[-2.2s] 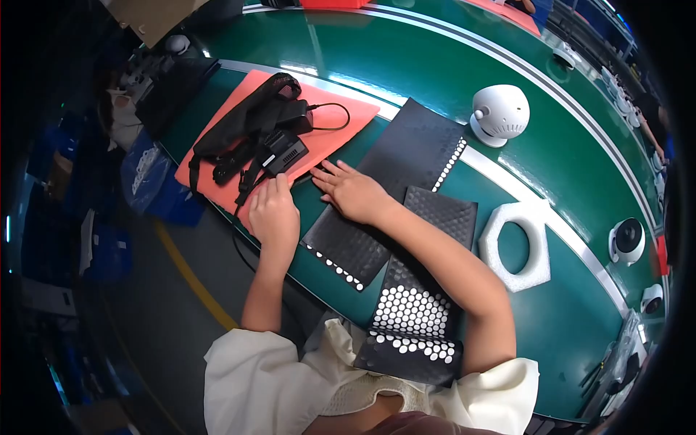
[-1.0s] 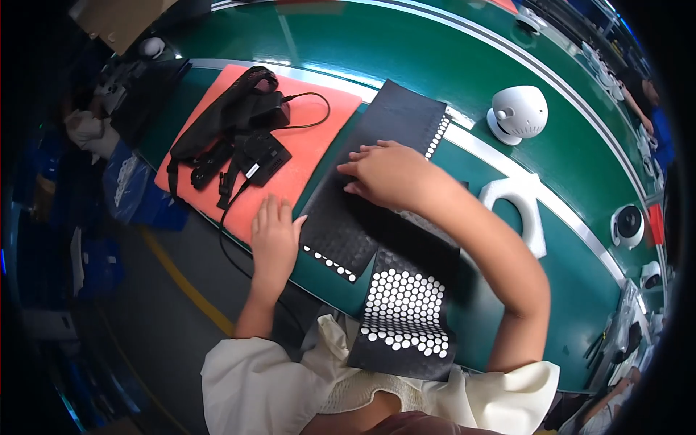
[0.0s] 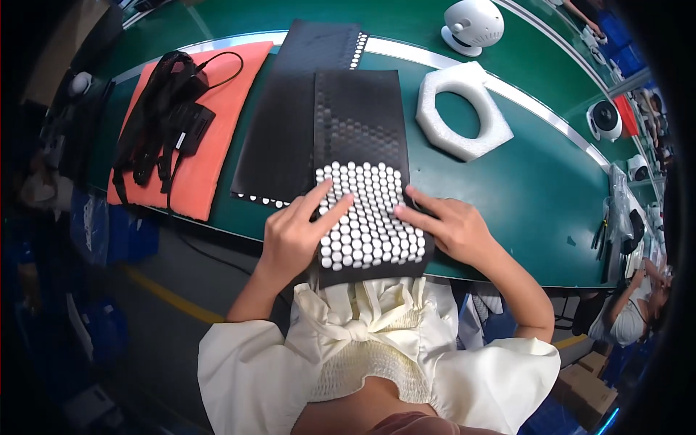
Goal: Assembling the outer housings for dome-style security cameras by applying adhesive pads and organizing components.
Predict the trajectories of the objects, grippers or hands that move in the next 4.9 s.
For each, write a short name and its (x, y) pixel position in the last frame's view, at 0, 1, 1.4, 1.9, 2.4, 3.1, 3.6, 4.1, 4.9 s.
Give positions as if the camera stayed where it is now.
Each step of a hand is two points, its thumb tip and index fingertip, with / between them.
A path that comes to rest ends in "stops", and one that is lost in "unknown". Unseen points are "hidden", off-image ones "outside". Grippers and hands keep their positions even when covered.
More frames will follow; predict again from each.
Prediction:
short black adhesive pad sheet with white dots: (364, 185) (384, 161) (397, 146) (399, 154) (397, 148) (404, 151) (394, 154) (389, 144) (408, 169)
white dome security camera: (473, 26) (473, 26) (473, 26) (526, 60) (528, 65) (462, 102) (456, 102) stops
left hand: (328, 222)/(347, 198) (362, 205)/(339, 198) (381, 194)/(378, 175) (360, 194)/(358, 181) (365, 194)/(358, 166) (386, 199)/(378, 173) (396, 209)/(384, 200) (403, 210)/(392, 200) (398, 216)/(384, 210)
right hand: (426, 227)/(401, 209) (438, 227)/(439, 150) (441, 172)/(435, 170) (503, 81)/(509, 77) (562, 75)/(544, 72) (497, 131)/(479, 157) (438, 206)/(445, 181) (446, 182)/(447, 164) (486, 116)/(479, 64)

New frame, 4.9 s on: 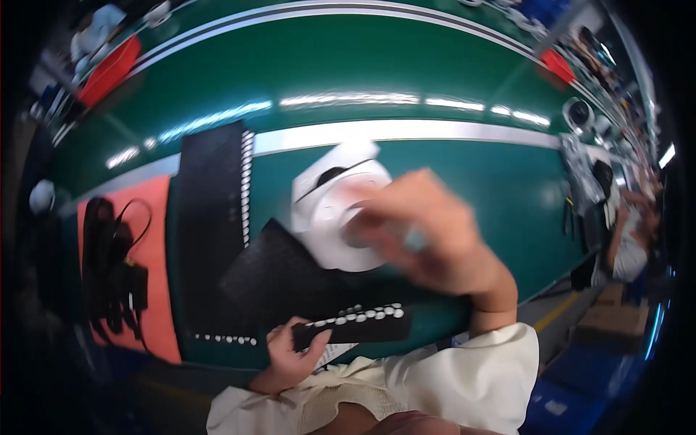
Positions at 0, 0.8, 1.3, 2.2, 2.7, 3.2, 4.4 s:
short black adhesive pad sheet with white dots: (315, 299) (307, 299) (308, 298) (308, 296) (308, 298) (305, 297) (289, 305)
small round black adhesive pad: hidden (328, 220) (331, 218) (332, 215) (332, 215) (339, 216) (351, 217)
small round black adhesive pad: hidden (329, 186) (327, 231) (371, 189) (363, 188) (371, 191) (372, 202)
left hand: (327, 332)/(312, 331) (330, 333)/(317, 331) (329, 333)/(316, 331) (327, 332)/(316, 331) (328, 330)/(317, 329) (334, 332)/(320, 328) (337, 332)/(328, 325)
right hand: (371, 240)/(338, 196) (346, 220)/(327, 184) (346, 229)/(321, 222) (389, 188)/(380, 182) (400, 203)/(383, 145) (342, 215)/(326, 203) (325, 335)/(315, 323)

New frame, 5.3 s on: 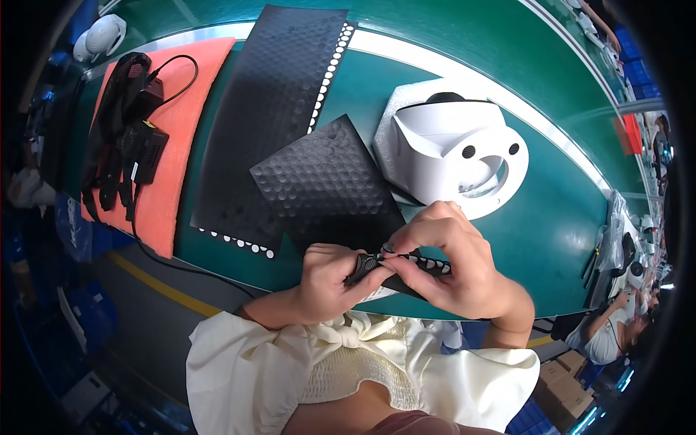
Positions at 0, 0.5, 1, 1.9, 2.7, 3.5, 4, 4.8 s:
short black adhesive pad sheet with white dots: (350, 223) (366, 228) (370, 228) (374, 212) (382, 229) (381, 236) (384, 242) (382, 242)
white dome security camera: (457, 152) (457, 152) (457, 152) (457, 152) (457, 152) (481, 162) (541, 46) (549, 72)
small round black adhesive pad: (469, 151) (469, 151) (469, 151) (469, 151) (469, 151) (453, 164) hidden hidden
small round black adhesive pad: (386, 249) (466, 211) (452, 213) (451, 214) (445, 211) (445, 213) hidden hidden
small round black adhesive pad: hidden (496, 207) (476, 213) (482, 238) (488, 207) (499, 210) hidden hidden
left hand: (388, 269)/(367, 274) (399, 291)/(390, 272) (416, 307)/(407, 287) (415, 309)/(409, 297) (410, 313)/(411, 303) (395, 261)/(407, 250) (383, 270)/(384, 260) (397, 276)/(400, 250)
right hand: (399, 263)/(401, 245) (475, 218)/(501, 205) (463, 223)/(486, 209) (455, 228)/(488, 226) (497, 213)/(497, 206) (486, 193)/(474, 184) (511, 83)/(512, 69) (521, 100)/(532, 98)

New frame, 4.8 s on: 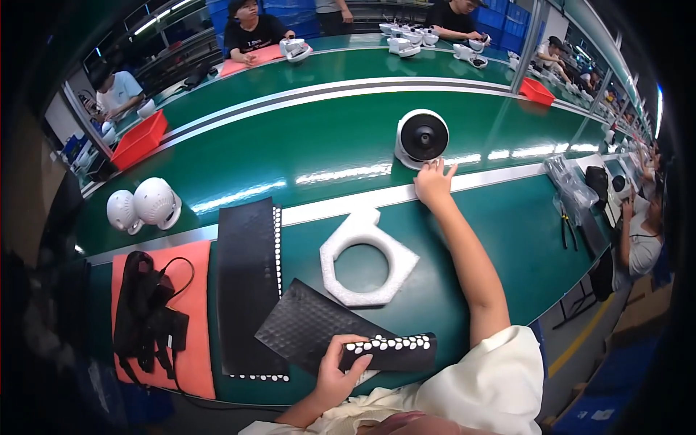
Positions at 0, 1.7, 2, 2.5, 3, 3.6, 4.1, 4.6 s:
short black adhesive pad sheet with white dots: (346, 339) (354, 341) (361, 340) (364, 337) (355, 336) (338, 335) (338, 333) (354, 341)
white dome security camera: (422, 138) (504, 142) stops
left hand: (368, 356)/(361, 339) (342, 350)/(330, 349) (350, 335)/(338, 323) (346, 333)/(333, 321) (350, 352)/(335, 327) (375, 365)/(351, 336) (376, 367)/(353, 336) (295, 370)/(248, 344)
right hand: (416, 178)/(424, 168) (391, 351)/(401, 331) (399, 334)/(410, 319) (399, 334)/(408, 319) (393, 331)/(404, 317) (412, 335)/(414, 317) (411, 331)/(414, 314) (459, 334)/(461, 321)

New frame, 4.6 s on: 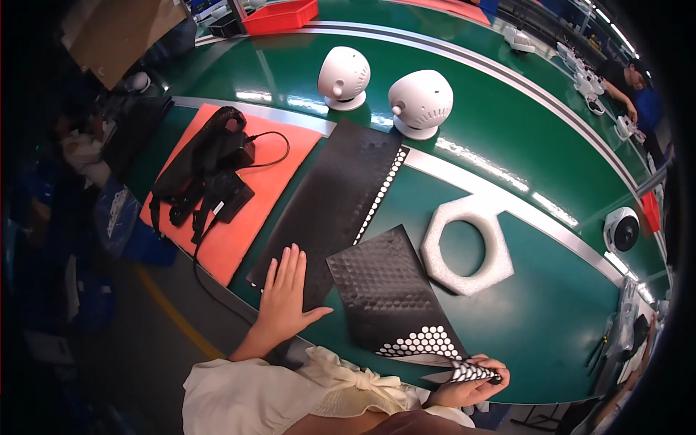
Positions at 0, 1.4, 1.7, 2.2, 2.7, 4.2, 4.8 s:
short black adhesive pad sheet with white dots: (402, 315) (389, 317) (394, 320) (396, 310) (405, 306) (395, 299) (394, 299)
white dome security camera: (421, 103) (470, 123) (493, 126) (484, 247) stops
left hand: (327, 305)/(302, 253) (383, 353)/(387, 339) (384, 365)/(388, 344) (389, 342)/(390, 330) (393, 337)/(383, 318) (382, 329)/(379, 327) (389, 338)/(384, 330)
right hand: (491, 375)/(498, 363) (432, 155)/(449, 146) (494, 125)/(495, 134) (533, 255)/(512, 254) (439, 350)/(455, 325) (425, 340)/(437, 310) (432, 336)/(438, 318)

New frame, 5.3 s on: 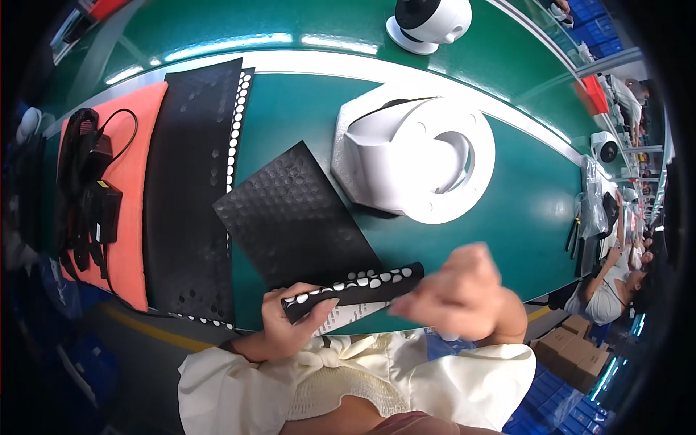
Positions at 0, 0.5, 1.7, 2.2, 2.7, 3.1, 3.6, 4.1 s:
small round black adhesive pad: hidden (439, 87) (472, 123) (476, 117) stops
small round black adhesive pad: hidden hidden hidden hidden hidden (425, 229) (428, 209) (429, 210)
small round black adhesive pad: hidden hidden hidden hidden hidden (441, 219) (439, 190) (454, 220)
right hand: (416, 293)/(409, 289) (439, 131)/(448, 74) (486, 129)/(486, 119) (479, 199)/(483, 153) (367, 306)/(354, 287) (431, 244)/(442, 223) (451, 213)/(448, 186) (451, 227)/(461, 215)

